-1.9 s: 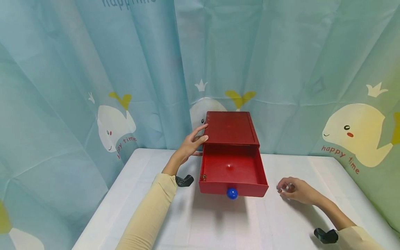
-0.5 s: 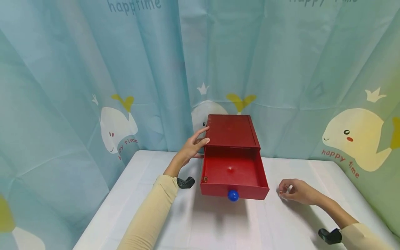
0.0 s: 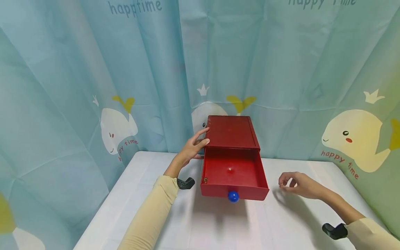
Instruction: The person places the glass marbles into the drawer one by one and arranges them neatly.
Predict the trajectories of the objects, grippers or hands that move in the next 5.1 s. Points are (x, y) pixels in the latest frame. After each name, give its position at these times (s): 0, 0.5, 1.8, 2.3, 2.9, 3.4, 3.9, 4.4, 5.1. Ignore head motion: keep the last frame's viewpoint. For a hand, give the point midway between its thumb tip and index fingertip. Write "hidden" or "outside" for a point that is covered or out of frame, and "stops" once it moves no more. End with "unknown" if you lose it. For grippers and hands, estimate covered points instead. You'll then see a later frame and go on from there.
small glass marble: (281, 185) (281, 176) (268, 148) (246, 146) (224, 150) (218, 150) hidden hidden hidden
right hand: (282, 190) (282, 180) (269, 152) (248, 150) (225, 153) (219, 154) (218, 154) (219, 153) (228, 158)

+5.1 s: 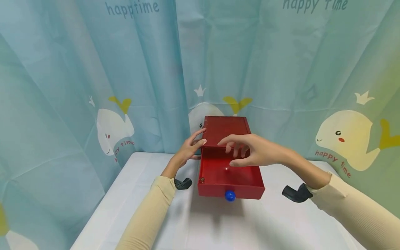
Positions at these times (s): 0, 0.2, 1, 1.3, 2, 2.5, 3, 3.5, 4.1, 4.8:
red drawer with blue knob: (230, 176) (230, 176) (230, 176) (230, 176) (230, 176) (230, 176) (230, 174) (230, 168) (230, 162) (229, 155)
right hand: (225, 157) (231, 159) (249, 183) (247, 196) (234, 206) (229, 200) (228, 198) (228, 190) (228, 178) (226, 163)

